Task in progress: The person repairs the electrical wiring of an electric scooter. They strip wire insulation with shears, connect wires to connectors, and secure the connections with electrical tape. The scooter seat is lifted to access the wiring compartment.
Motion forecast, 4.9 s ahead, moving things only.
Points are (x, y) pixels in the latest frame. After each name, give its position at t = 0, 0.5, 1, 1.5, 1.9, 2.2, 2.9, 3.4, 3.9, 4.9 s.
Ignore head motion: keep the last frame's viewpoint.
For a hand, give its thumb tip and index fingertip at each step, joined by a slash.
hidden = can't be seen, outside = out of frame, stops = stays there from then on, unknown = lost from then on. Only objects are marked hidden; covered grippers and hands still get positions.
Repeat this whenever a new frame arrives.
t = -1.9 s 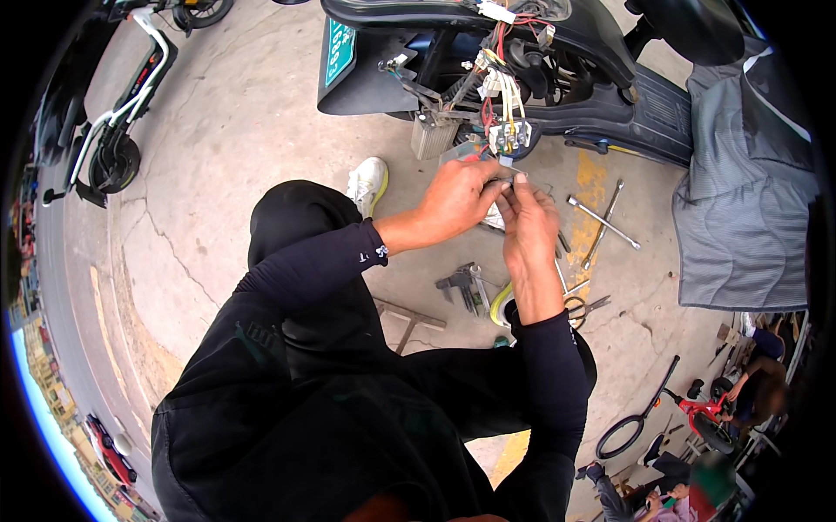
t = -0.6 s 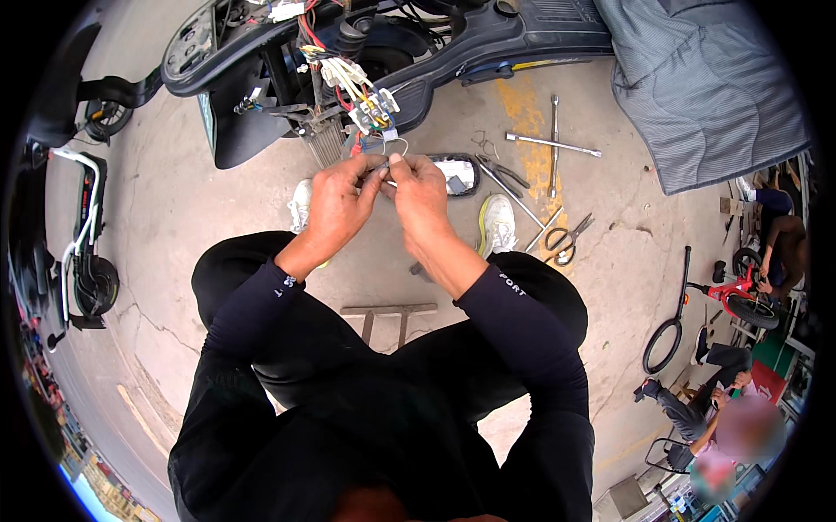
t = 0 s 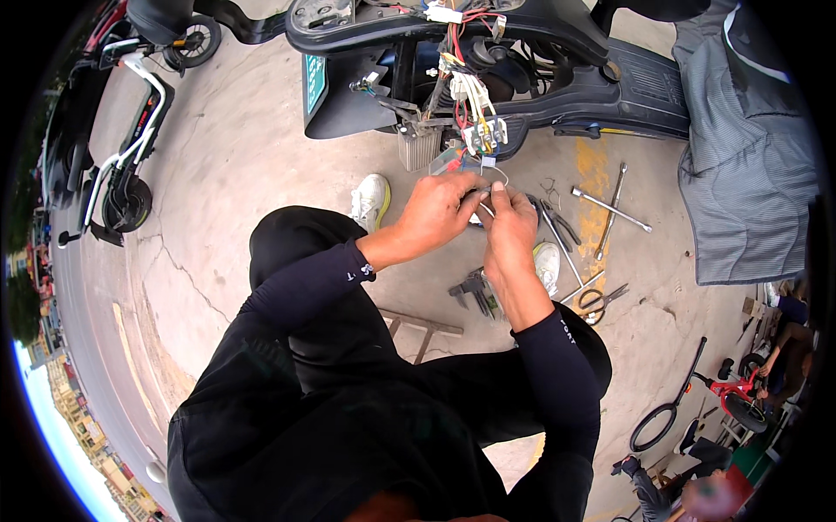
multicolored wiring harness with connectors: (475, 111) (479, 110) (483, 106) (491, 96) (498, 95) (499, 103) (496, 105) (499, 108) (483, 101) (479, 82)
black mud flap with teal license plate: (324, 97) (324, 97) (324, 97) (305, 99) (294, 85) (313, 94) (307, 90) stops
left hand: (482, 195)/(484, 185) (479, 196)/(485, 181) (420, 148)/(412, 160) (307, 130)/(304, 136) (247, 116)/(252, 107) (283, 146)/(276, 145) (465, 217)/(462, 189) (467, 194)/(469, 178) (414, 205)/(424, 182) (451, 71)/(454, 67)
right hand: (499, 182)/(489, 188) (500, 182)/(489, 187) (514, 175)/(509, 180) (520, 163)/(518, 165) (537, 171)/(533, 173) (537, 164)/(531, 166) (504, 179)/(500, 185) (550, 173)/(544, 177) (560, 158)/(566, 150) (457, 121)/(460, 73)

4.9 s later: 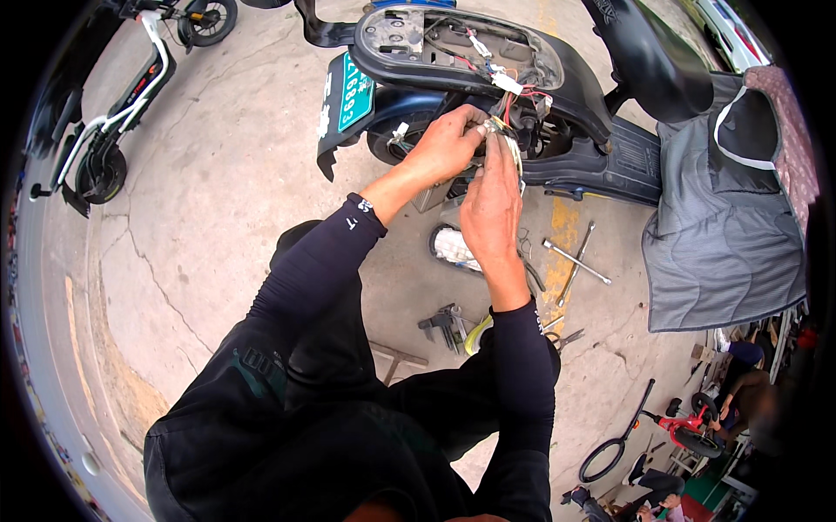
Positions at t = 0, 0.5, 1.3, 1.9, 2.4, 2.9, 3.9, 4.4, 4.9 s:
left hand: (482, 128)/(483, 123) (490, 146)/(492, 157) (470, 149)/(476, 160) (473, 151)/(471, 155) (475, 148)/(475, 156) (478, 151)/(477, 157) (472, 155)/(467, 156) (473, 154)/(473, 156) (472, 153)/(475, 156)
right hand: (481, 175)/(496, 134) (497, 166)/(499, 132) (485, 162)/(486, 161) (481, 176)/(481, 173) (488, 177)/(491, 171) (489, 178)/(492, 173) (484, 179)/(488, 173) stops

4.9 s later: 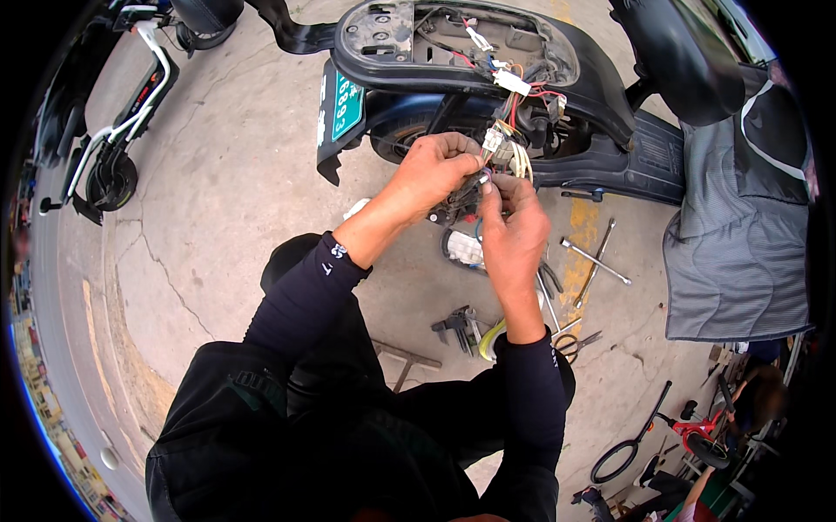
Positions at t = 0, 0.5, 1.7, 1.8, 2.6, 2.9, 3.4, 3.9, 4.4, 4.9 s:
large black-handled shears: (576, 345) (576, 345) (576, 345) (576, 345) (576, 345) (576, 345) (576, 345) (573, 343) (584, 370) (626, 411)
multicolored wiring harness with connectors: (502, 154) (501, 155) (498, 149) (499, 150) (487, 153) (487, 161) (442, 142) (404, 147) (461, 159) (489, 169)
left hand: (477, 159)/(481, 162) (467, 175)/(481, 172) (483, 159)/(482, 163) (483, 158)/(483, 164) (469, 150)/(465, 158) (468, 142)/(467, 154) (404, 126)/(419, 120) (386, 157)/(394, 147) (432, 176)/(432, 172) (467, 176)/(464, 176)
right hand: (488, 187)/(492, 183) (495, 182)/(492, 178) (493, 161)/(493, 150) (491, 163)/(489, 153) (444, 189)/(486, 159) (398, 315)/(398, 304) (620, 352)/(617, 353) (553, 347)/(566, 356) (572, 365)/(575, 361) (639, 393)/(633, 389)

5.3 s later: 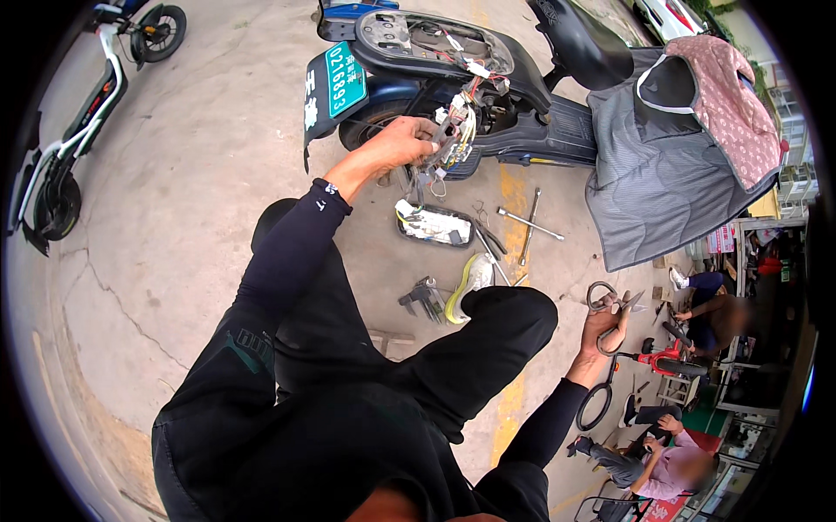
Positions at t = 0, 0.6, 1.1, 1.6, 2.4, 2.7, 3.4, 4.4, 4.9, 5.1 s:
large black-handled shears: (615, 311) (486, 220) (449, 233) (444, 229) (439, 221) (441, 218) (442, 210) (446, 200) stops
left hand: (436, 149)/(442, 140) (434, 169)/(450, 150) (435, 160)/(445, 146) (438, 158)/(446, 147) (437, 165)/(447, 153) (435, 165)/(443, 153) (435, 166)/(442, 153) (440, 154)/(439, 151) stops
right hand: (629, 308)/(626, 289) (479, 219)/(466, 215) (454, 232)/(425, 239) (450, 225)/(423, 235) (435, 211)/(419, 224) (434, 205)/(421, 222) (427, 203)/(423, 215) (432, 195)/(428, 200) (428, 197)/(428, 196) (430, 192)/(431, 189)

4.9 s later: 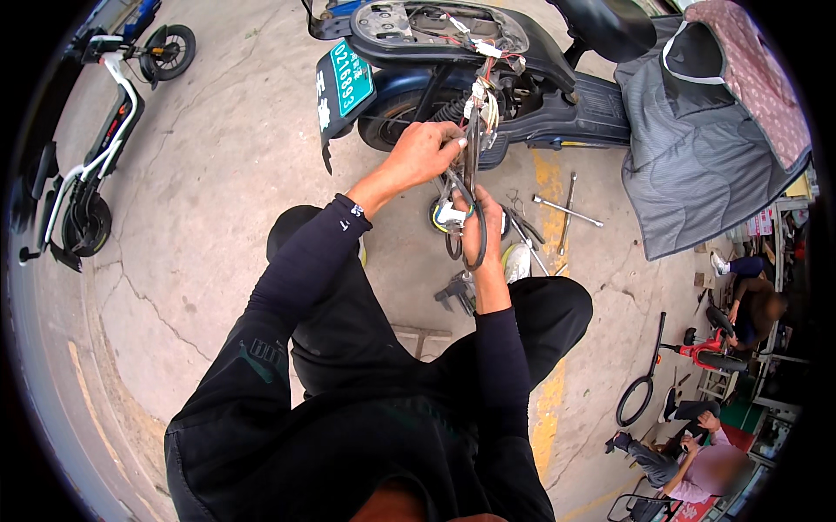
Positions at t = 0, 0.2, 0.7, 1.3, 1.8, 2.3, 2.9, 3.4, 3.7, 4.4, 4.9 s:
large black-handled shears: (470, 191) (471, 188) (469, 180) (481, 149) (513, 116) (510, 121) (499, 122) (496, 123) (488, 128) (494, 126) (488, 119)
left hand: (462, 142)/(458, 142) (462, 142)/(459, 144) (460, 141)/(457, 144) (459, 143)/(456, 144) (450, 139)/(449, 156) (431, 176)/(448, 173) (458, 142)/(454, 122) (461, 153)/(453, 157) (459, 163)/(456, 159) (459, 156)/(449, 155) (453, 154)/(453, 156)
right hand: (453, 192)/(453, 191) (455, 186)/(456, 183) (455, 179)/(455, 175) (471, 148)/(477, 152) (486, 129)/(498, 106) (483, 127)/(491, 114) (479, 127)/(484, 114) (481, 130)/(487, 112) (473, 140)/(474, 121) (468, 138)/(474, 120) (465, 134)/(471, 119)

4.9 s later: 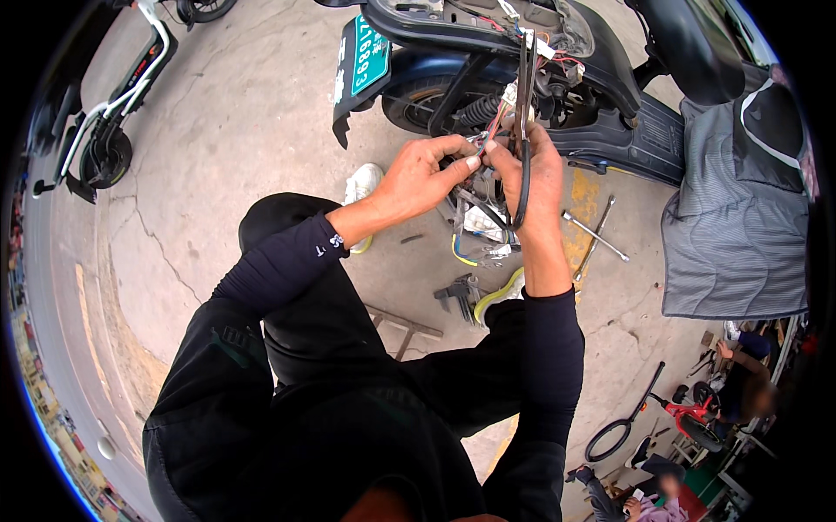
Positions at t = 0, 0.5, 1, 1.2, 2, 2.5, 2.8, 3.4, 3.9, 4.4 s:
large black-handled shears: (524, 130) (525, 132) (524, 131) (525, 133) (521, 132) (523, 134) (525, 134) (520, 134) (548, 181) (520, 219)
left hand: (473, 164)/(473, 164) (479, 155)/(475, 154) (470, 145)/(472, 144) (470, 145)/(469, 144) (473, 135)/(470, 136) (476, 138)/(471, 140) (476, 146)/(471, 144) (473, 154)/(481, 152) (483, 149)/(477, 150) (466, 138)/(467, 145)
right hand: (491, 143)/(504, 125) (489, 143)/(504, 124) (488, 143)/(504, 125) (490, 144)/(506, 129) (490, 142)/(504, 128) (494, 144)/(508, 128) (494, 144)/(509, 129) (496, 144)/(505, 132) (524, 183)/(531, 167) (507, 224)/(502, 222)

